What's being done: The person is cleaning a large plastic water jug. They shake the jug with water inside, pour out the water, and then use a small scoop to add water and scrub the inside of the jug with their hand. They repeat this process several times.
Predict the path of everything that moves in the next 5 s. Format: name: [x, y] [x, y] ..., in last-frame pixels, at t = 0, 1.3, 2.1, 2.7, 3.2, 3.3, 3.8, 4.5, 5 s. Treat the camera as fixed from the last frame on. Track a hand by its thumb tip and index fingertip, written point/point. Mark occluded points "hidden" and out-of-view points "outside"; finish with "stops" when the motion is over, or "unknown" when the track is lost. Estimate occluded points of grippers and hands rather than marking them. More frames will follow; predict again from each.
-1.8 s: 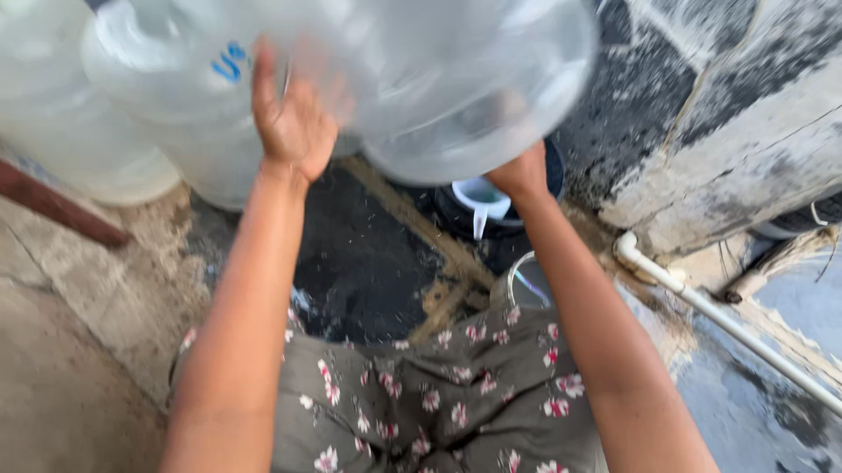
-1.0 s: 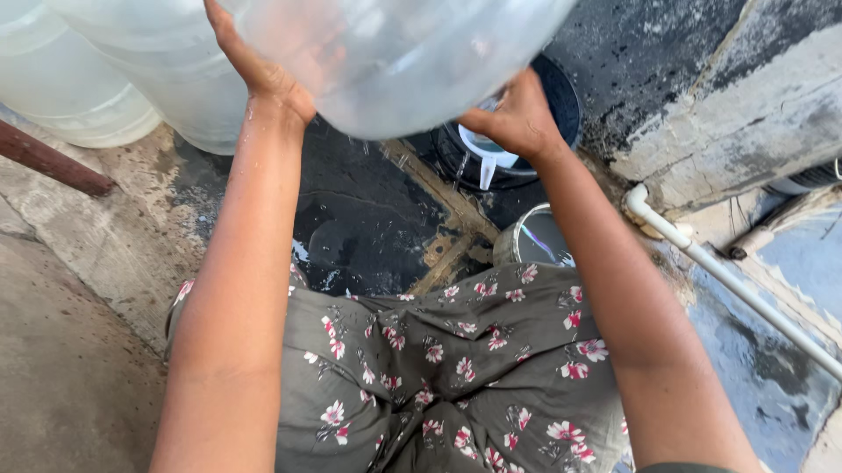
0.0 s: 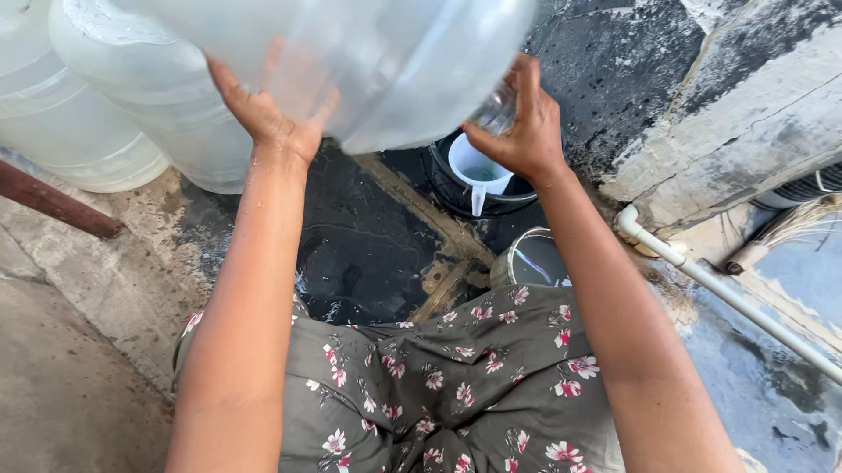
large clear plastic water jug: [362, 46] outside outside outside outside outside [583, 18] [461, 9] [505, 12]
left hand: [209, 62]/[272, 24] [404, 86]/[433, 93] [413, 91]/[446, 95] [376, 61]/[420, 74] [202, 11]/outside [186, 9]/outside outside outside outside
right hand: [471, 119]/[505, 68] [422, 79]/[445, 57] [427, 107]/[452, 79] [465, 91]/[489, 59] [438, 149]/[450, 97] [438, 142]/[459, 95] [455, 144]/[468, 99] [476, 104]/[503, 70] [469, 131]/[466, 110]

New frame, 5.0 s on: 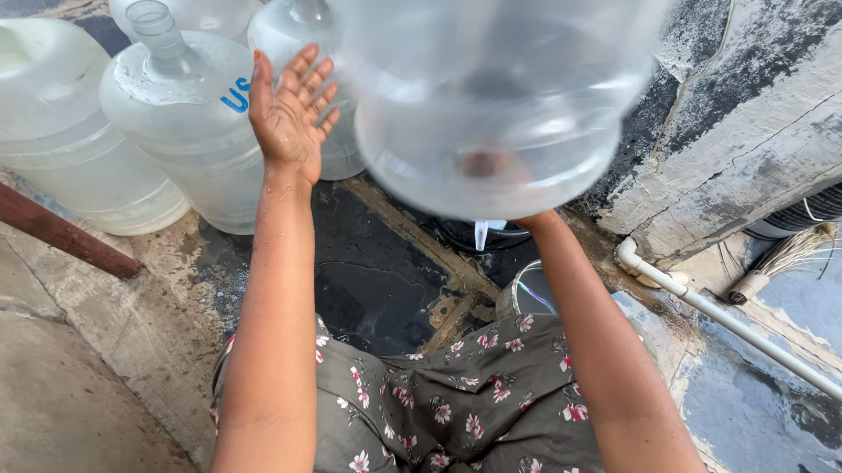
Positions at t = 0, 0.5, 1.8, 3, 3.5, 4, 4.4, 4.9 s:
large clear plastic water jug: [497, 79] [494, 74] [524, 66] [657, 101] [430, 97] [563, 85] [569, 104] [391, 75]
left hand: [262, 68]/[313, 47] [264, 65]/[329, 28] [318, 56]/[357, 32] [247, 61]/[324, 16] [269, 84]/[334, 63] [290, 72]/[380, 32] [271, 62]/[337, 46] [251, 86]/[317, 51]
right hand: [469, 177]/[465, 159] [478, 160]/[505, 123] [459, 189]/[466, 151] [463, 171]/[470, 141] [463, 192]/[459, 174] [494, 151]/[510, 131] [473, 192]/[473, 167] [451, 201]/[460, 164]

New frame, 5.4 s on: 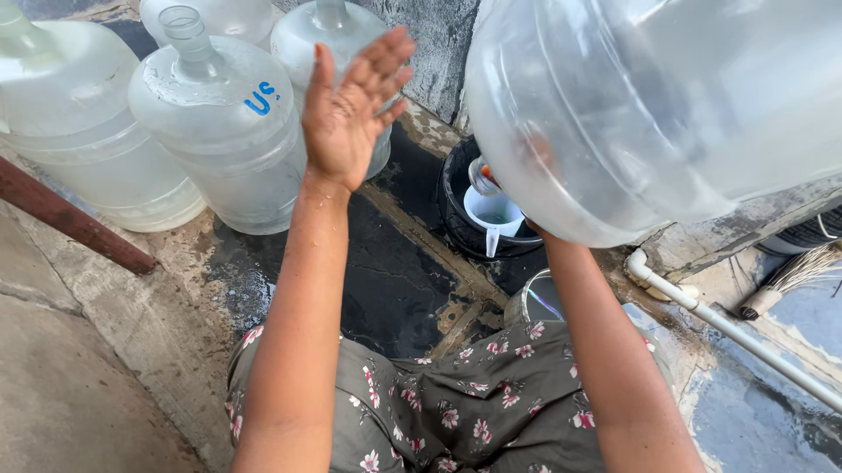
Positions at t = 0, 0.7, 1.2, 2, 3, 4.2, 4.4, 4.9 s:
large clear plastic water jug: [671, 99] [414, 68] [556, 98] [584, 99] [590, 81] [621, 92] [458, 95] [514, 84]
left hand: [318, 57]/[400, 31] [233, 88]/[287, 35] [289, 64]/[344, 27] [267, 61]/[366, 29] [263, 66]/[373, 26] [246, 44]/[347, 4] [272, 82]/[333, 49] [215, 53]/[337, 12]
right hand: [520, 156]/[508, 137] [484, 156]/[535, 109] [480, 178]/[497, 140] [485, 165]/[510, 131] [484, 171]/[504, 137] [477, 183]/[500, 143] [455, 204]/[475, 157] [485, 162]/[519, 127]

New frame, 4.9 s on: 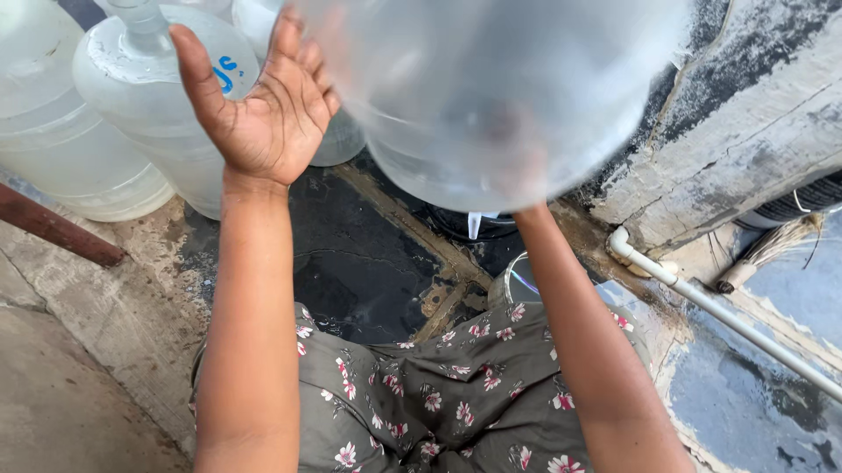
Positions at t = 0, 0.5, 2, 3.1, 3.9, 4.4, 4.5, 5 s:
large clear plastic water jug: [493, 72] [480, 89] [433, 84] [434, 18] [500, 29] outside outside [565, 25]
left hand: [168, 38]/outside [249, 53]/[327, 25] [220, 62]/[280, 40] [413, 131]/[445, 135] [435, 134]/[453, 143] [428, 141]/[461, 156] [423, 142]/[460, 154] [408, 133]/[441, 134]
right hand: [465, 153]/[499, 117] [447, 184]/[462, 146] [460, 145]/[499, 124] [464, 119]/[490, 85] [447, 140]/[466, 123] [469, 98]/[516, 66] [476, 98]/[514, 68] [438, 135]/[471, 103]

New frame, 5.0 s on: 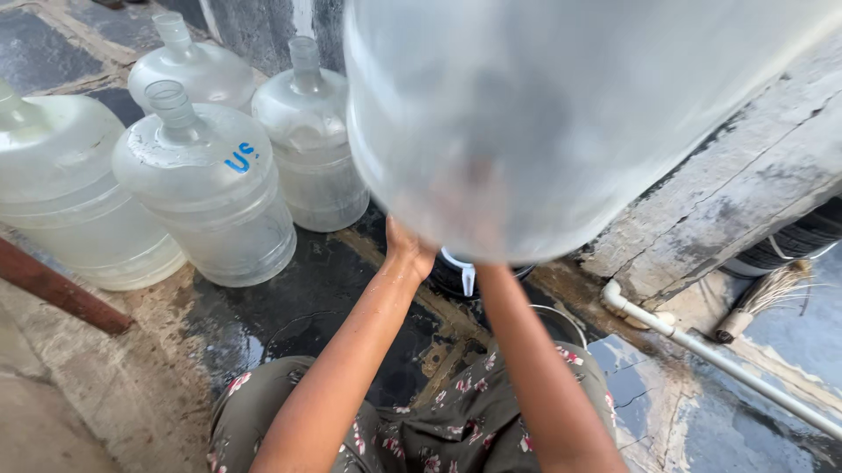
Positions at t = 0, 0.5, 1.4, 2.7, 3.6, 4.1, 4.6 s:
large clear plastic water jug: [539, 99] [570, 84] [345, 101] [370, 121] [342, 118] [547, 137] [302, 121]
left hand: [404, 192]/[435, 192] [416, 193]/[447, 196] [238, 136]/[293, 112] [236, 154]/[276, 127] [218, 143]/[256, 115] [265, 112]/[331, 72] [243, 156]/[314, 128]
right hand: [430, 193]/[460, 165] [438, 201]/[466, 171] [425, 233]/[439, 194] [431, 217]/[461, 177] [434, 223]/[455, 193] [448, 203]/[474, 173] [432, 218]/[460, 171]

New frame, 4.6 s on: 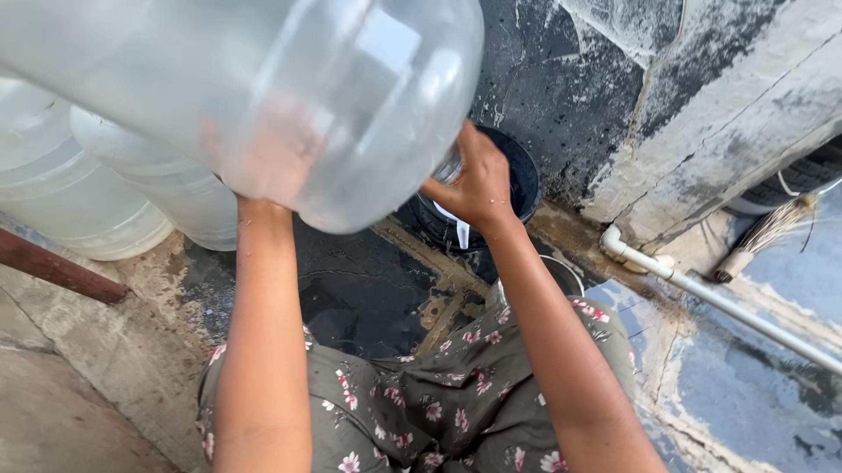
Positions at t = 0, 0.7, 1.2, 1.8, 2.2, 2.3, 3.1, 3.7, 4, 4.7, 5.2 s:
large clear plastic water jug: [263, 72] [559, 83] [265, 140] [456, 78] [372, 80] [356, 83] [391, 99] [209, 224] [113, 244] [69, 260] [94, 249]
left hand: [201, 116]/[280, 81] [214, 77]/[284, 44] [191, 88]/[270, 48] [214, 81]/[294, 38] [228, 109]/[255, 75] [229, 124]/[269, 82] [402, 188]/[462, 182] [265, 286]/[324, 251] [194, 301]/[231, 258] [91, 312]/[133, 263] [101, 316]/[134, 282]
right hand: [416, 177]/[444, 123] [444, 167]/[478, 123] [442, 180]/[471, 132] [423, 212]/[432, 163] [431, 199]/[444, 156] [438, 192]/[451, 152] [524, 30]/outside [152, 150]/[154, 112] [45, 193]/[33, 147] [106, 265]/[21, 215] [456, 252]/[459, 217]

